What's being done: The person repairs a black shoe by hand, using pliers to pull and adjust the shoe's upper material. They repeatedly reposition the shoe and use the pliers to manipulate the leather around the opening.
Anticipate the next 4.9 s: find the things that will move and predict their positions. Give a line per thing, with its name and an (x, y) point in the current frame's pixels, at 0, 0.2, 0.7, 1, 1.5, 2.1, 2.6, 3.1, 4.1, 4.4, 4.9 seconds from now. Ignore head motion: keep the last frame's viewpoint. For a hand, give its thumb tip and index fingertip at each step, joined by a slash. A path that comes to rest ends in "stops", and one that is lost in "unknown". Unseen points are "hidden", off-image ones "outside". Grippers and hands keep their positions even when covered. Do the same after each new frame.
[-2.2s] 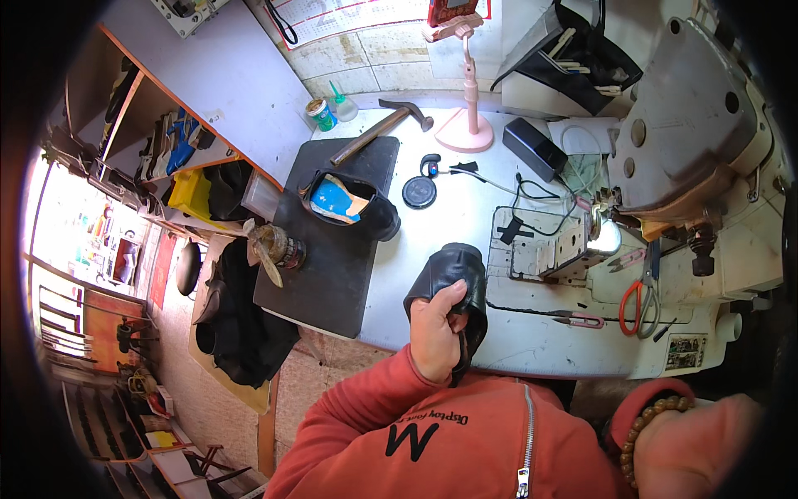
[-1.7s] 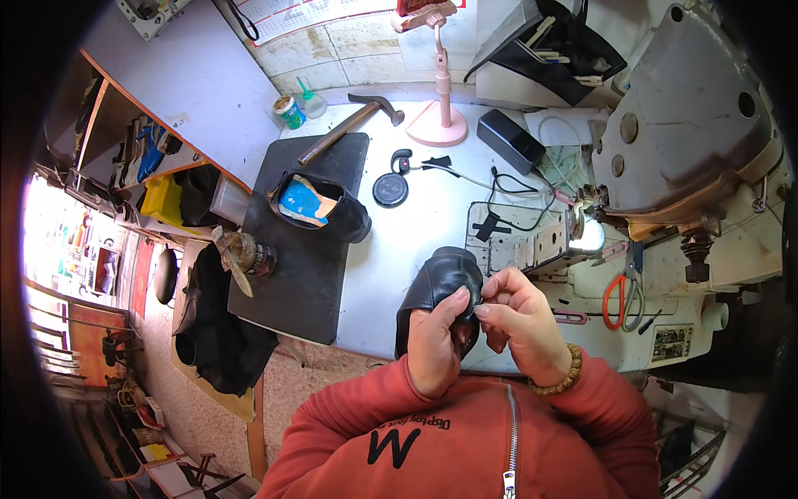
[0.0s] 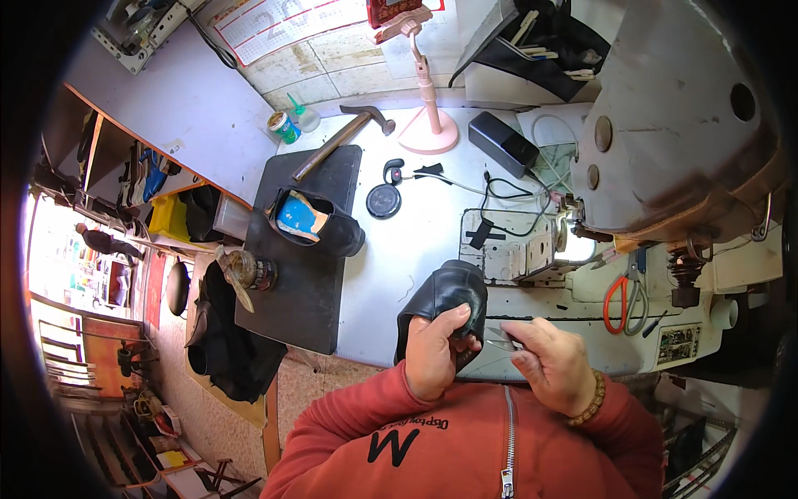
black leather shoe with blue insole: (446, 303) (445, 301) (444, 301) (443, 301) (440, 300) (439, 299) (437, 300) (437, 299) (436, 301) (432, 303) (430, 302)
pink-handled thread snips: (509, 339) (499, 328) (499, 328) (497, 328) (495, 332) (494, 334) (500, 327) (500, 329) (509, 316) (521, 318) (536, 322)
left hand: (461, 305)/(467, 301) (459, 306)/(467, 297) (458, 307)/(466, 299) (457, 307)/(465, 301) (454, 306)/(464, 305) (455, 305)/(466, 309) (455, 306)/(466, 312) (453, 307)/(462, 310) (451, 309)/(460, 310) (452, 313)/(462, 323) (450, 304)/(464, 313)
right hand: (515, 353)/(513, 327) (501, 345)/(507, 314) (500, 345)/(508, 315) (500, 345)/(506, 314) (492, 347)/(499, 317) (497, 350)/(501, 320) (491, 344)/(500, 315) (497, 343)/(504, 317) (507, 325)/(511, 307) (475, 342)/(475, 332) (492, 317)/(481, 293)

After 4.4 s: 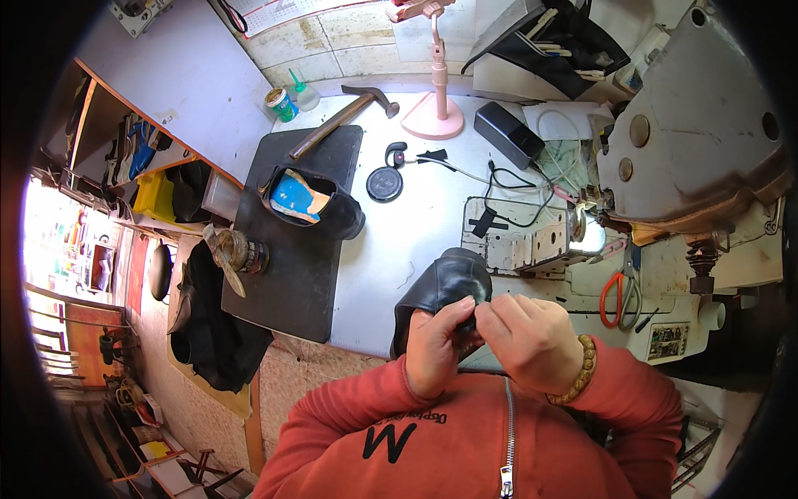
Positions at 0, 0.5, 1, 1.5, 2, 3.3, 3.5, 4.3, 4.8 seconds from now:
black leather shoe with blue insole: (443, 289) (441, 288) (417, 280) (396, 300) (393, 308) (405, 303) (405, 304) (413, 303) (413, 303)
pink-handled thread snips: (522, 309) (539, 314) stops
left hand: (463, 300)/(472, 310) (461, 290)/(475, 300) (459, 266)/(458, 277) (451, 298)/(450, 284) (452, 290)/(452, 286) (455, 261)/(453, 259) (454, 263)/(452, 262) (470, 293)/(445, 251) (471, 354)/(456, 296)
right hand: (487, 330)/(489, 320) (502, 305)/(494, 280) (461, 300)/(467, 266) (469, 295)/(477, 273) (474, 279)/(472, 281) (463, 285)/(467, 281) (463, 284)/(467, 279) (476, 311)/(473, 300) (482, 349)/(482, 355)

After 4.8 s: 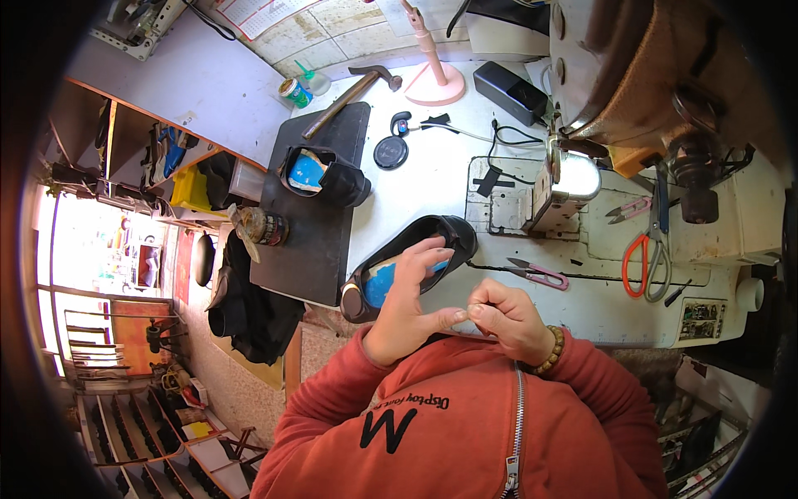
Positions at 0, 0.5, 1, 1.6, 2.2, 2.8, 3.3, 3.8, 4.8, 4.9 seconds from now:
black leather shoe with blue insole: (407, 261) (407, 261) (408, 257) (463, 270) (508, 278) (524, 273) (525, 261) (524, 263) (508, 266) (508, 266)
pink-handled thread snips: (539, 273) (539, 273) (539, 273) (539, 273) hidden hidden hidden hidden hidden (577, 277)
left hand: (464, 316)/(448, 253) (470, 313)/(454, 254) (461, 247)/(441, 252) (472, 263)/(475, 286) (495, 261)/(505, 286) (503, 241)/(520, 244) (515, 246)/(530, 250) (514, 247)/(532, 244) (491, 251)/(482, 232) (493, 249)/(485, 232)
right hand: (471, 309)/(474, 316) (478, 298)/(480, 309) (478, 288)/(483, 257) (518, 292)/(527, 284) (535, 309)/(526, 292) (556, 283)/(556, 232) (549, 271)/(551, 255) (552, 268)/(564, 258) (550, 284)/(549, 272) (570, 283)/(574, 270)

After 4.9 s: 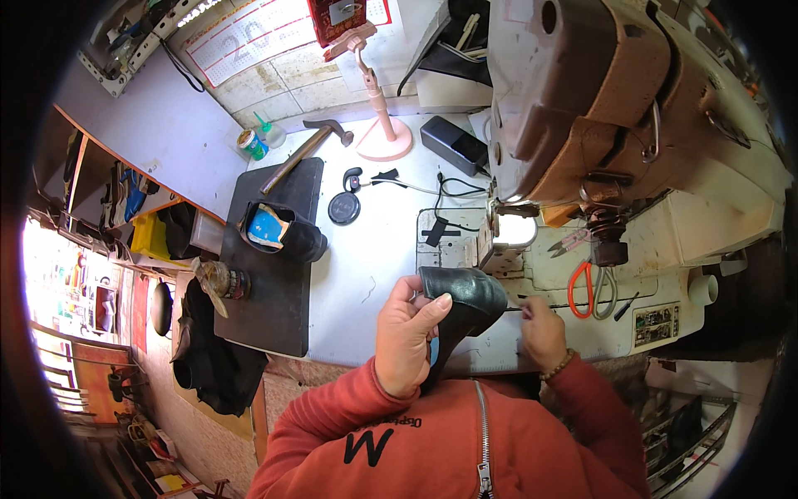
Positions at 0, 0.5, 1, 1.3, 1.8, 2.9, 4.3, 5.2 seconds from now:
pink-handled thread snips: (525, 309) (496, 319) (493, 316) (495, 315) (490, 316) (487, 339) (491, 335) (508, 315)
left hand: (445, 296)/(436, 281) (452, 302)/(443, 287) (449, 300)/(442, 287) (449, 300)/(442, 285) (448, 298)/(442, 285) (439, 303)/(435, 296) stops
right hand: (520, 316)/(521, 303) (489, 328)/(508, 309) (488, 326)/(504, 312) (489, 324)/(505, 311) (484, 326)/(504, 309) (486, 339)/(474, 329) (494, 329)/(485, 321) (486, 317)/(507, 299)

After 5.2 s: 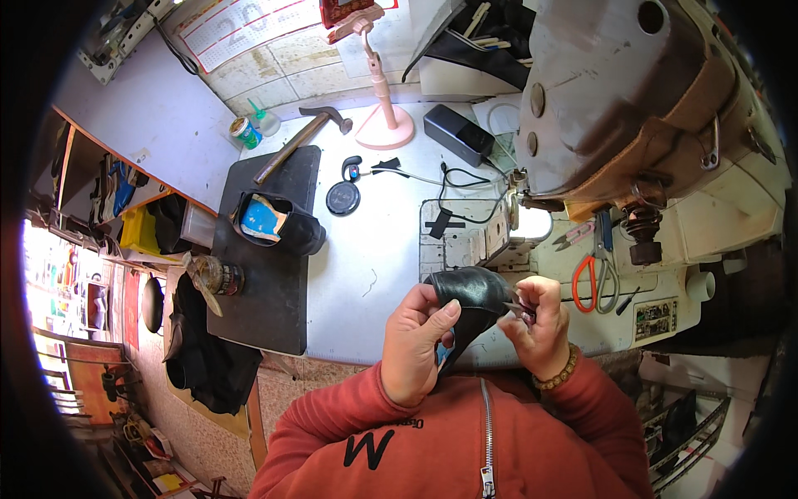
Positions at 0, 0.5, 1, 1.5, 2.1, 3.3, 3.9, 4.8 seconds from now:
pink-handled thread snips: (521, 311) (500, 315) (500, 317) (505, 323) (509, 323) (508, 323) (502, 324) (539, 297)
right hand: (498, 313)/(519, 293) (486, 327)/(513, 309) (488, 329)/(516, 312) (489, 334)/(514, 315) (493, 335)/(520, 324) (502, 334)/(533, 324) (497, 332)/(529, 322) (515, 291)/(523, 294)

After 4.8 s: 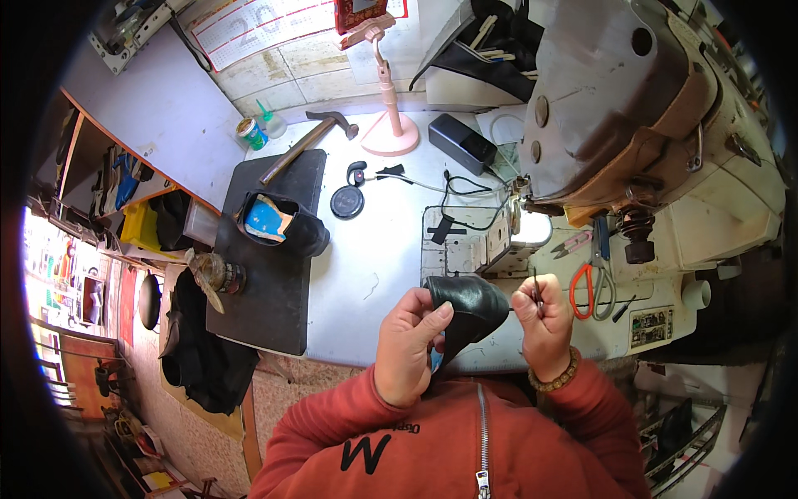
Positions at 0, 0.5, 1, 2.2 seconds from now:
black leather shoe with blue insole: (463, 314) (457, 314) (468, 330) (461, 361)
left hand: (446, 303)/(442, 300) (436, 283)/(442, 283) (448, 288)/(456, 292) (482, 332)/(484, 342)
right hand: (515, 294)/(522, 298) (531, 310)/(543, 288) (503, 372)/(536, 283) (501, 333)/(493, 311)

